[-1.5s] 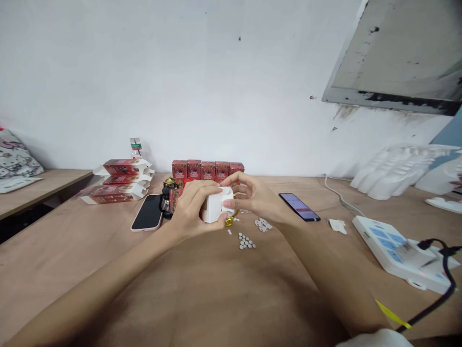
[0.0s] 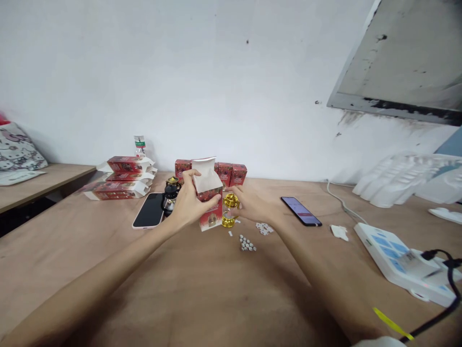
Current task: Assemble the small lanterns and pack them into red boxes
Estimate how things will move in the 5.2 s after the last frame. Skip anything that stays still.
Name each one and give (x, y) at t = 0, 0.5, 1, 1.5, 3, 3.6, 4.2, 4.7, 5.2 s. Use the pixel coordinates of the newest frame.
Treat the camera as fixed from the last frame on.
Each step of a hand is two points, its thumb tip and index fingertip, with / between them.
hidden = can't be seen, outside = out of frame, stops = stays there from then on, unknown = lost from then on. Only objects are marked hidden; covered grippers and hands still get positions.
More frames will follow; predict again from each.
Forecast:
red lantern box: (209, 200) (222, 213) (226, 226) (230, 226) (235, 231) (238, 229) (236, 229) (232, 229) (253, 191)
gold lantern: (230, 210) (257, 177) (240, 202) (239, 194) (236, 220) hidden hidden hidden hidden
left hand: (215, 194)/(200, 177) (226, 217)/(213, 192) (232, 236)/(217, 207) (232, 237)/(215, 204) (228, 240)/(229, 212) (237, 243)/(224, 202) (236, 243)/(235, 222) (238, 252)/(235, 216) (235, 257)/(230, 216)
right hand: (228, 212)/(224, 194) (253, 184)/(261, 164) (244, 208)/(238, 182) (234, 200)/(244, 175) (247, 203)/(234, 189) (235, 216)/(221, 199) (233, 217)/(220, 198) (228, 235)/(218, 196) unknown

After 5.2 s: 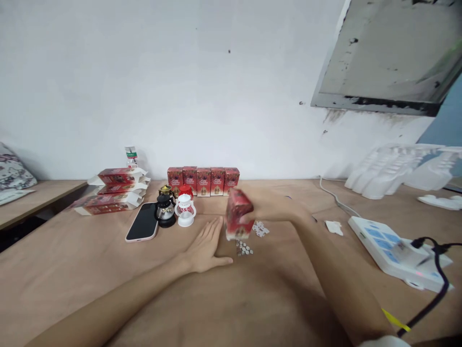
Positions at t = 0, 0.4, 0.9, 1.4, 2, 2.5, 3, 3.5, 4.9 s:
red lantern box: (244, 195) (254, 174) (241, 182) stops
white lantern: (185, 210) (185, 210) (185, 210) (185, 210) (186, 212) (203, 217) (207, 212) (201, 207) (192, 206)
left hand: (232, 263)/(225, 221) (231, 260)/(229, 232) (231, 259)/(227, 232) (231, 259)/(226, 232) (232, 261)/(228, 233) (228, 247)/(228, 223) (214, 219)/(210, 211) (209, 213)/(203, 206) (201, 217)/(194, 204)

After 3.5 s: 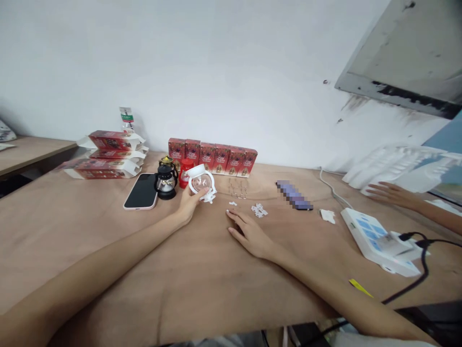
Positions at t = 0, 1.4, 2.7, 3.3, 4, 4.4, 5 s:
white lantern: (202, 183) (192, 182) (214, 199) (214, 204) (200, 186) (207, 193) (215, 207)
left hand: (211, 190)/(204, 182) (201, 193)/(194, 180) (207, 206)/(212, 192) (213, 211)/(217, 195) (202, 196)/(202, 181) (206, 201)/(208, 187) (213, 212)/(220, 198)
right hand: (230, 230)/(224, 213) (212, 206)/(206, 203) (227, 204)/(229, 204) (224, 204)/(226, 205) (218, 207)/(216, 205) (219, 207)/(217, 207) (224, 205)/(225, 207)

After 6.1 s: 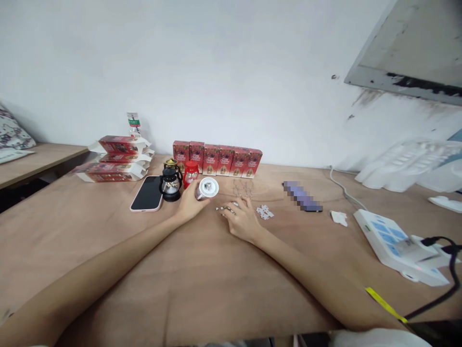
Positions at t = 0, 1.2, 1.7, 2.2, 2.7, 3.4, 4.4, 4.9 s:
white lantern: (207, 189) (219, 202) (210, 188) (208, 188) (219, 200) (223, 207) stops
small white battery cover: hidden hidden hidden hidden (234, 204) (228, 214) (230, 209) (230, 209)
left hand: (209, 199)/(207, 184) (218, 211)/(219, 195) (214, 198)/(208, 185) (213, 197)/(207, 184) (216, 208)/(218, 192) (222, 215)/(222, 198) stops
right hand: (228, 214)/(221, 213) (229, 210)/(223, 201) (247, 204)/(243, 197) (253, 210)/(247, 210) (237, 207)/(237, 202) (230, 216)/(228, 217) stops

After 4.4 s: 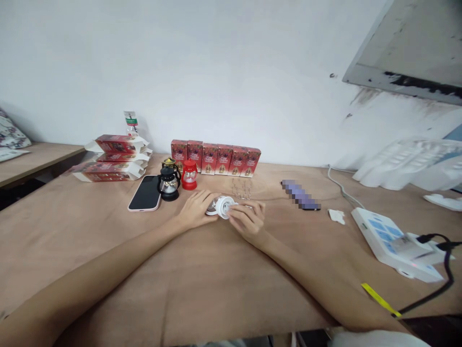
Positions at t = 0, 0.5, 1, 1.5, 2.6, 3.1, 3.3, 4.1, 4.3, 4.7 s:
white lantern: (222, 206) (222, 207) (219, 206) (218, 203) (210, 192) (213, 199) (215, 198) (217, 199) (218, 200) (218, 203)
left hand: (217, 214)/(221, 198) (218, 215)/(222, 198) (219, 215)/(220, 199) (219, 213)/(218, 197) (210, 198)/(206, 184) (212, 205)/(212, 189) (213, 205)/(212, 188) (213, 207)/(215, 190) (213, 208)/(216, 190) (213, 210)/(218, 192)
right hand: (230, 212)/(229, 215) (230, 214)/(228, 217) (233, 210)/(230, 211) (227, 219)/(225, 207) (239, 202)/(236, 199) (241, 204)/(237, 200) (242, 204)/(237, 198) (242, 202)/(237, 204) (242, 203)/(238, 203) (237, 204)/(230, 205)

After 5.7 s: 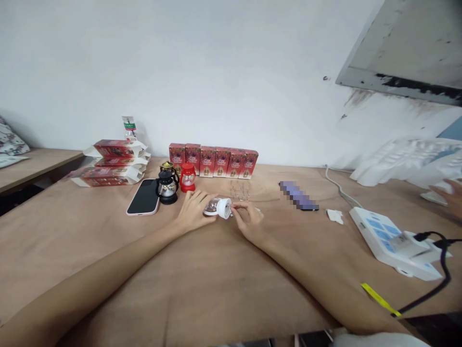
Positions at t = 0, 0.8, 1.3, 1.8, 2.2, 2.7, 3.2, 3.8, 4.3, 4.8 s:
white lantern: (219, 207) (219, 208) (218, 208) (211, 200) (209, 200) (200, 189) (203, 192) (203, 192) (207, 196) (207, 197)
thin wire lantern handle: hidden hidden hidden hidden hidden (247, 188) (238, 214) (224, 192) (226, 197) (226, 201)
left hand: (213, 214)/(218, 197) (214, 215)/(218, 198) (214, 214)/(217, 197) (213, 208)/(209, 190) (208, 203)/(209, 193) (205, 194)/(193, 181) (203, 193)/(193, 187) (202, 189)/(194, 187) (206, 193)/(198, 189) (206, 192)/(200, 190)
right hand: (234, 208)/(233, 207) (234, 209)/(232, 209) (233, 209)/(235, 207) (243, 197)/(242, 196) (243, 200)/(243, 202) (249, 185)/(248, 189) (243, 223)/(235, 211) (220, 201)/(222, 183) (221, 205)/(223, 187) (219, 209)/(221, 189)

